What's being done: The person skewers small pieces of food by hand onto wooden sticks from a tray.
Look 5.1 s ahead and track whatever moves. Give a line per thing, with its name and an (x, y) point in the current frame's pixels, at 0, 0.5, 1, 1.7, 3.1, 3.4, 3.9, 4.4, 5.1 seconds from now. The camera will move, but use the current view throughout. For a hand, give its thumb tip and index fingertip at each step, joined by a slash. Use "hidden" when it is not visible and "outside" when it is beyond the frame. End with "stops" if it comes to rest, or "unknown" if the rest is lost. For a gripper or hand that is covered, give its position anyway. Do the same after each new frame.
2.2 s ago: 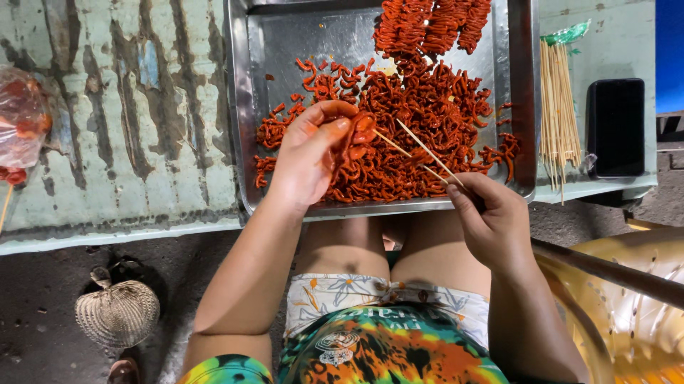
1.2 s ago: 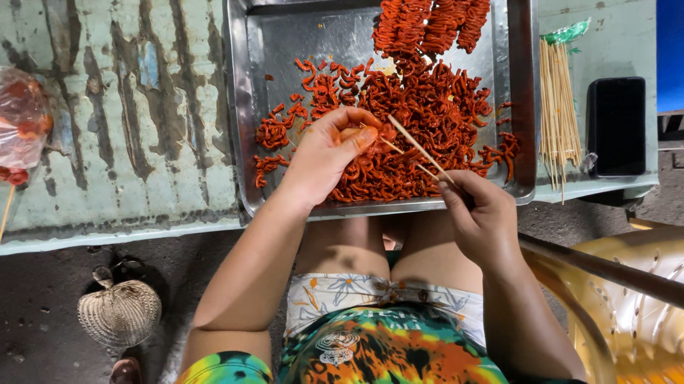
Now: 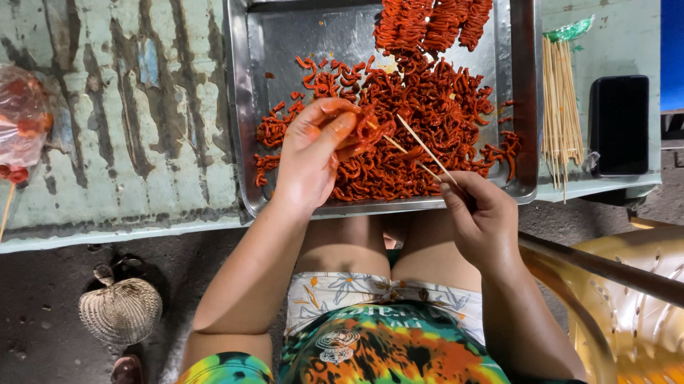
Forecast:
wooden skewer threaded with red food: (406, 153) (407, 159) (407, 156) (385, 141) (423, 140) (425, 137) (414, 150) stops
bare wooden skewer: (427, 150) (422, 157) (427, 152) (404, 137) (449, 137) (454, 135) (433, 145) (430, 150) (434, 145)
red marinated food strip: (363, 129) (375, 134) (393, 140) (393, 151) (435, 154) (439, 151) (424, 160) stops
long red marinated food strip: hidden hidden hidden hidden (324, 73) (343, 82) (355, 111) (365, 117) (369, 119)
left hand: (348, 123)/(346, 109) (365, 134)/(364, 120) (397, 151)/(395, 136) (393, 146)/(387, 132) (322, 87)/(317, 64) (337, 87)/(338, 71) (352, 113)/(352, 92) (363, 121)/(360, 98) (357, 126)/(358, 109)
right hand: (444, 187)/(443, 179) (444, 190)/(443, 183) (442, 188)/(442, 181) (421, 175)/(419, 172) (458, 178)/(455, 174) (462, 178)/(460, 173) (451, 182)/(452, 179) stops

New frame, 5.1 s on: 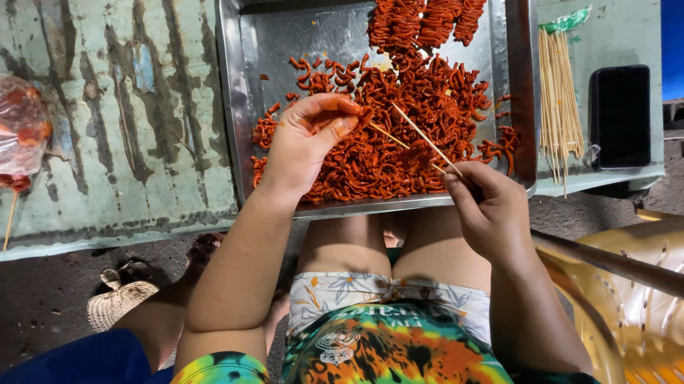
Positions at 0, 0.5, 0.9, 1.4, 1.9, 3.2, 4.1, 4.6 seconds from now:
bare wooden skewer: (427, 140) (430, 139) (446, 131) (448, 139) (439, 146) (425, 151) stops
long red marinated food strip: (360, 115) (363, 112) (373, 107) (364, 108) (366, 115) (379, 127) (359, 126) (367, 125)
left hand: (348, 122)/(349, 105) (349, 127)/(348, 96) (366, 123)/(365, 110) (315, 95)/(316, 77) (350, 114)/(340, 90) (371, 131)/(375, 114) (341, 115)/(333, 94) (345, 118)/(345, 102)

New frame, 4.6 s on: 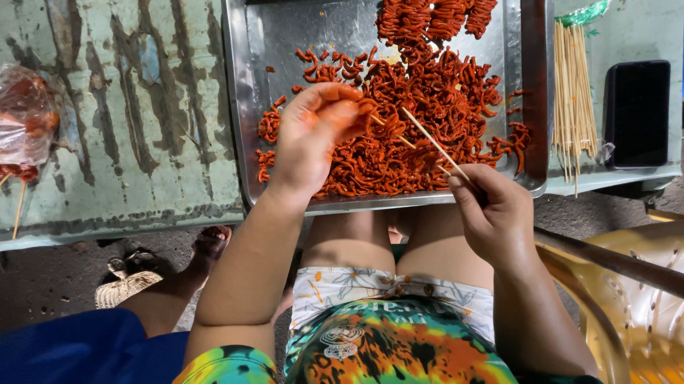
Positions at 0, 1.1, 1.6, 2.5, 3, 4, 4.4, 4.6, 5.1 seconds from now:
wooden skewer threaded with red food: (411, 145) (413, 144) (409, 145) (411, 146) (411, 145) (403, 144) (385, 128) (383, 124) (406, 130)
bare wooden skewer: (435, 144) (438, 140) (432, 142) (433, 145) (434, 141) (424, 139) (409, 125) (408, 119) (432, 126)
red marinated food strip: (425, 158) (424, 156) (422, 156) (423, 157) (424, 156) (415, 154) (404, 144) (400, 139) (420, 145)
long red marinated food strip: (373, 119) (380, 120) (374, 120) (380, 124) (387, 120) (397, 135) (383, 127) (381, 123) (405, 130)
left hand: (351, 112)/(351, 95) (356, 126)/(361, 105) (353, 113)/(348, 98) (359, 122)/(359, 105) (375, 126)/(375, 110) (403, 138)/(398, 124) (404, 145)/(392, 113) (380, 153)/(378, 111) (354, 165)/(359, 160)
right hand: (453, 180)/(454, 175) (450, 177)/(451, 174) (448, 179)/(450, 173) (450, 180)/(452, 173) (449, 179)/(451, 175) (437, 175)/(439, 172) (426, 165)/(425, 163) (424, 162)/(423, 160) (440, 169)/(439, 166)

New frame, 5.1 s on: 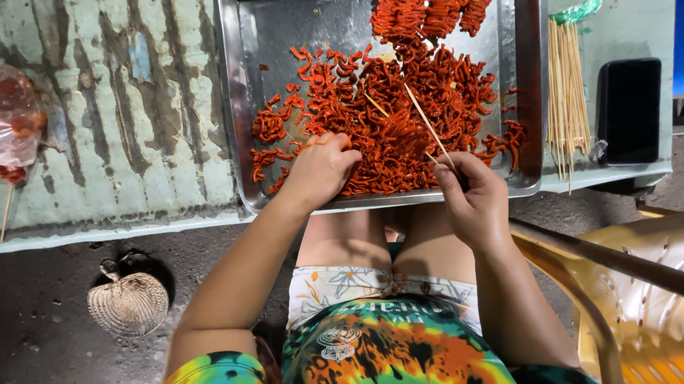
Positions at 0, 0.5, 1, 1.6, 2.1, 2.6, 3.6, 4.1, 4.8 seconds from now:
wooden skewer threaded with red food: (403, 130) (397, 152) (396, 152) (396, 152) (395, 152) (387, 139) (402, 134) (407, 134) (413, 132)
bare wooden skewer: (430, 126) (417, 147) (413, 148) (414, 148) (414, 146) (407, 133) (426, 130) (431, 132) (439, 130)
red marinated food strip: (417, 145) (412, 162) (410, 162) (410, 161) (408, 162) (402, 151) (417, 148) hidden hidden
long red marinated food strip: (402, 130) (396, 150) (394, 149) (396, 152) (396, 153) (390, 140) (404, 135) hidden hidden
short red marinated food strip: hidden (348, 132) (348, 132) (375, 139) (381, 143) (377, 129) (392, 126) (399, 127) (404, 125)
left hand: (351, 166)/(356, 160) (338, 124)/(349, 111) (339, 124)/(343, 115) (375, 140)/(379, 133) (383, 143)/(382, 134) (374, 138)/(375, 115) (325, 137)/(326, 129) (318, 146)/(315, 138) (333, 121)/(331, 111)
right hand: (438, 169)/(436, 166) (438, 183)/(439, 177) (436, 182)/(438, 176) (435, 181)/(436, 177) (432, 182)/(432, 177) (426, 171)/(426, 167) (440, 171)/(440, 168) (440, 164)/(441, 161) (443, 162)/(444, 157)

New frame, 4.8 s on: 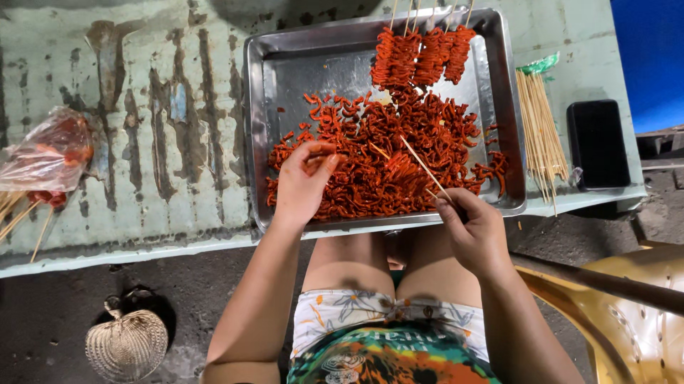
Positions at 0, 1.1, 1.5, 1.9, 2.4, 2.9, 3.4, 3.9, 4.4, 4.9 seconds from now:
wooden skewer threaded with red food: (404, 171) (383, 183) (385, 182) (384, 182) (388, 179) (409, 176) (417, 177) (422, 167) (449, 154) (446, 154)
bare wooden skewer: (426, 169) (403, 180) (404, 179) (405, 178) (411, 178) (429, 171) (435, 172) (443, 165) (479, 155) (473, 152)
short red marinated food strip: (324, 160) (346, 167) (366, 172) (370, 174) (379, 173) hidden hidden hidden hidden hidden
left hand: (333, 162)/(331, 153) (337, 161)/(339, 154) (360, 172)/(364, 167) (374, 175)/(376, 163) (398, 185)/(391, 171) (314, 113)/(312, 107) (331, 154)/(329, 150) (379, 192)/(349, 142) (397, 123)/(392, 97) (346, 192)/(368, 180)
right hand: (432, 197)/(432, 192) (424, 211)/(424, 206) (425, 210)/(425, 205) (424, 208)/(425, 203) (422, 210)/(422, 205) (437, 206)/(437, 203) (442, 206)/(442, 204) (446, 201)/(447, 198) (473, 191)/(472, 190) (471, 191)/(467, 189)

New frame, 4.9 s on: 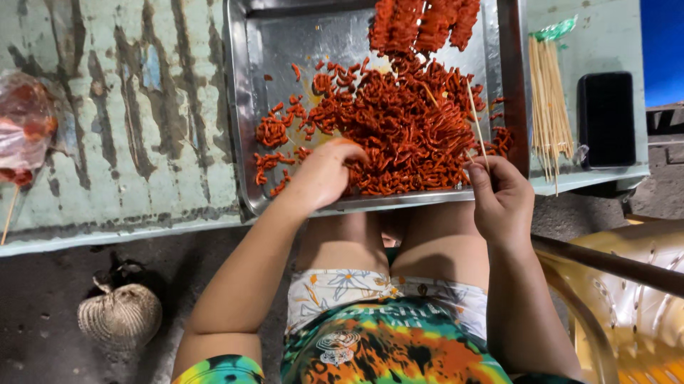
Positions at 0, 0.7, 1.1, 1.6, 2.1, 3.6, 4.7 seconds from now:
wooden skewer threaded with red food: (449, 126) (450, 130) (451, 130) (456, 126) (439, 142) (465, 140) (419, 156)
bare wooden skewer: (478, 124) (479, 128) (479, 129) (487, 128) (463, 139) (496, 138) (436, 152)
curly red marinated food strip: hidden hidden hidden hidden hidden (397, 116) (378, 125)
left hand: (342, 167)/(365, 155) (402, 147)/(395, 140) (345, 133)/(341, 129) (393, 133)/(389, 128) (376, 133)/(379, 126) (399, 116)/(400, 110) (372, 121)/(372, 109)
right hand: (473, 166)/(470, 164) (475, 172)/(475, 164) (476, 172)/(474, 166) (483, 171)/(478, 166) (469, 182)/(466, 176) (495, 182)/(492, 175) (456, 185)/(459, 180)

